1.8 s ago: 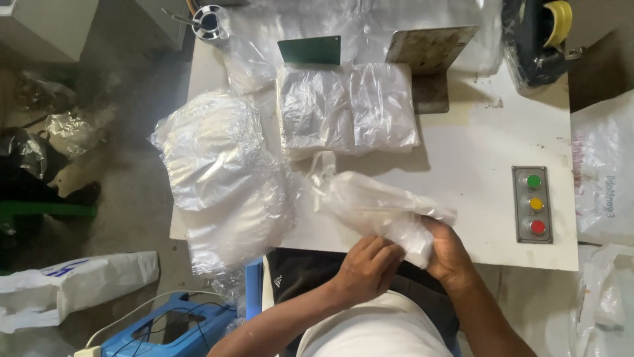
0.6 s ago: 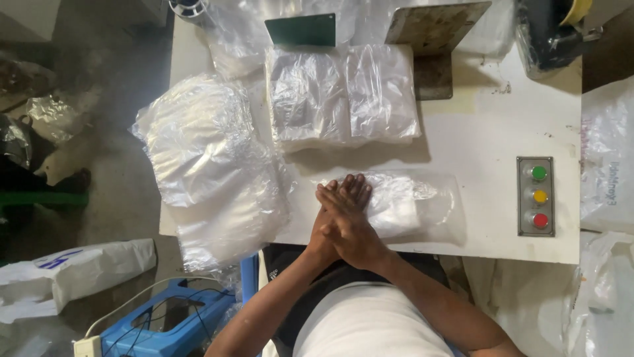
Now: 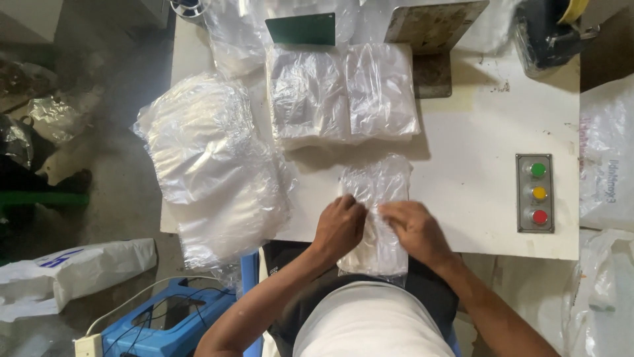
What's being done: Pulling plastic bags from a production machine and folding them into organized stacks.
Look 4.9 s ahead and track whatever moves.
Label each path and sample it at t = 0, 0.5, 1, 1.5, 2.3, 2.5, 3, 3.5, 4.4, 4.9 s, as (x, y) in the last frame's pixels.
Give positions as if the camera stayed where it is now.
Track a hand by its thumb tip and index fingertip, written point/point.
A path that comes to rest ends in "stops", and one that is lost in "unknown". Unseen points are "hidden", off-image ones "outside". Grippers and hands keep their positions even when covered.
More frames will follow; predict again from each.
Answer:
wrapped pack of folded plastic bags: (374, 223) (380, 251) (374, 251) (344, 191) (364, 191) (413, 197) (454, 99) (446, 102) (438, 105) (438, 105)
left hand: (368, 218)/(362, 209) (380, 214)/(368, 199) (368, 222)/(361, 224) (349, 222)/(352, 213) (390, 212)/(391, 209) (412, 234)/(411, 227) (374, 230)/(374, 226) (378, 231)/(373, 227) (199, 44)/(232, 69) (200, 8)/(227, 46)
right hand: (379, 225)/(376, 210) (390, 212)/(391, 201) (407, 215)/(412, 216) (588, 8)/(574, 28) (399, 193)/(398, 213) (422, 202)/(405, 211) (463, 105)/(476, 81) (413, 97)/(414, 70) (511, 126)/(495, 132) (504, 69)/(506, 70)

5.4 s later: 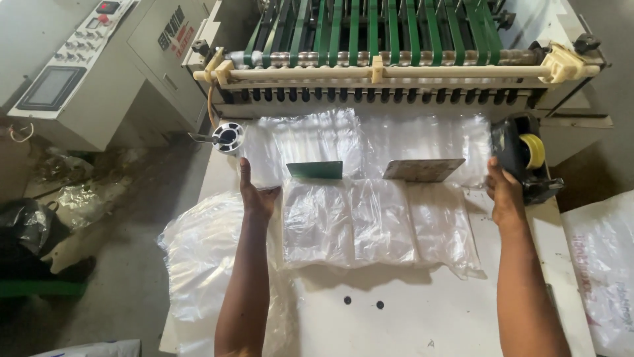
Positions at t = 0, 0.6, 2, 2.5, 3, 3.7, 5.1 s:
bundle of clear plastic bags: (302, 146) (243, 128) (378, 321) (375, 327) (367, 355) (469, 332) outside
bundle of clear plastic bags: (424, 144) (468, 143) (486, 248) stops
left hand: (241, 156)/(252, 163) (261, 146)/(245, 146) (342, 337)/(342, 334) (348, 338)/(341, 321) (299, 344)/(296, 326) (334, 313)/(349, 312) (353, 337)/(342, 319)
right hand: (491, 156)/(490, 164) (484, 156)/(501, 156) outside/(419, 330) (382, 341)/(382, 324) outside/(374, 339) (467, 342)/(475, 331) outside

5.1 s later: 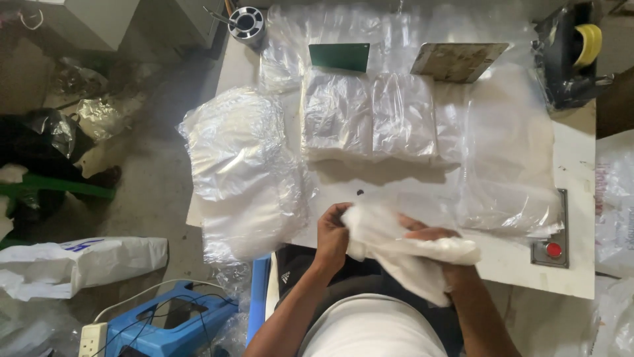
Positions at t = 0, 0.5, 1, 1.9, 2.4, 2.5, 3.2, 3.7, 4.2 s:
bundle of clear plastic bags: (406, 248) (400, 240) (403, 214) (403, 199) (368, 224) (365, 218) (366, 211) stops
bundle of clear plastic bags: (508, 154) (508, 154) (508, 154) (508, 154) (508, 154) (508, 154) (508, 154) (502, 164) (480, 233)
single clear plastic bag: (359, 226) (376, 219) (398, 201) (415, 209) (363, 206) (358, 200) (415, 164) stops
left hand: (363, 225)/(354, 209) (366, 219)/(370, 207) (415, 252)/(424, 244) (430, 305)/(449, 300) (376, 229)/(366, 191) (380, 231)/(367, 188) (343, 216)/(340, 193) (339, 224)/(329, 204) (447, 237)/(430, 188)
right hand: (425, 257)/(412, 238) (405, 256)/(399, 233) (413, 227)/(414, 215) (433, 194)/(426, 196) (407, 229)/(403, 205) (431, 206)/(426, 197) (459, 201)/(451, 186) (507, 144)/(542, 133) (550, 226)/(526, 228)

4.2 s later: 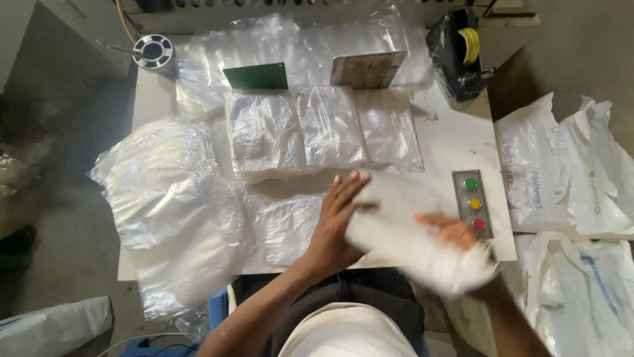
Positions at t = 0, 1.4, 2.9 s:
bundle of clear plastic bags: (295, 228) (295, 228) (308, 272)
bundle of clear plastic bags: (416, 230) (339, 226) (324, 233)
single clear plastic bag: (295, 228) (295, 228) (223, 300)
left hand: (386, 244)/(362, 201) (302, 262)/(290, 232) (293, 251)/(286, 237)
right hand: (471, 212)/(454, 217) (350, 242)/(359, 219) (328, 257)/(328, 233)

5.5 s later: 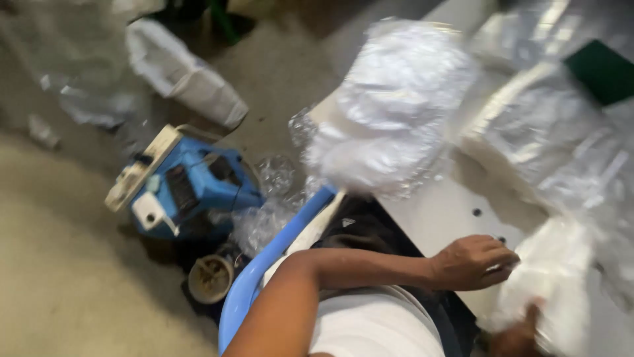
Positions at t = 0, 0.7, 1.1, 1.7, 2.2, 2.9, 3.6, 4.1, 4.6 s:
bundle of clear plastic bags: hidden (483, 245) (518, 258) (467, 275) (459, 290) (544, 235) (529, 217) (518, 230) (533, 272)
bundle of clear plastic bags: hidden (483, 245) (518, 258) (467, 275) (459, 290) (544, 235) (529, 217) (518, 230) (533, 272)
single clear plastic bag: (545, 288) (491, 256) (528, 266) (473, 270) (459, 290) (544, 235) (529, 217) (518, 230) (533, 272)
left hand: (512, 273)/(517, 264) (499, 332)/(526, 304) (477, 242)/(499, 229) (471, 250)/(494, 231) (474, 266)/(477, 252) (499, 239)/(509, 230) (496, 237)/(511, 231) (506, 262)/(521, 260) (535, 296)/(532, 288)

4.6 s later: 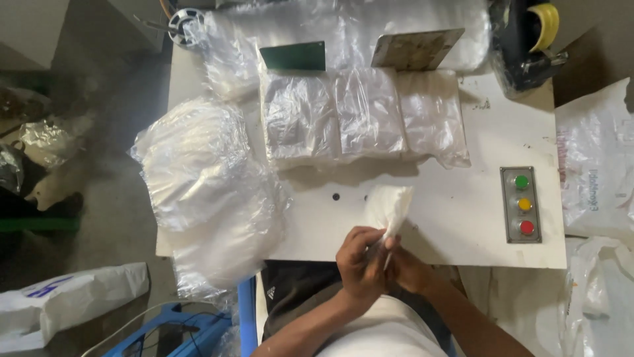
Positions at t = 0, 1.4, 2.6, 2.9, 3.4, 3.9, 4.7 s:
bundle of clear plastic bags: (388, 213) (433, 112) stops
bundle of clear plastic bags: (388, 213) (433, 112) stops
single clear plastic bag: (388, 213) (433, 112) stops
bundle of clear plastic bags: (263, 38) (263, 38) (263, 38) (277, 22) (190, 12) (217, 166) (355, 227)
bundle of clear plastic bags: (411, 22) (411, 22) (411, 22) (421, 22) (485, 21) (498, 130) (480, 155)
left hand: (391, 242)/(387, 235) (200, 69)/(237, 92) (194, 71)/(233, 83) (198, 27)/(223, 65) (227, 46)/(215, 46) (219, 204)/(195, 177) (337, 245)/(331, 238)
right hand: (393, 229)/(374, 248) (497, 102)/(498, 99) (496, 64)/(500, 60) (458, 9)/(474, 19) (490, 43)/(518, 33) (467, 212)/(479, 152) (389, 254)/(385, 234)

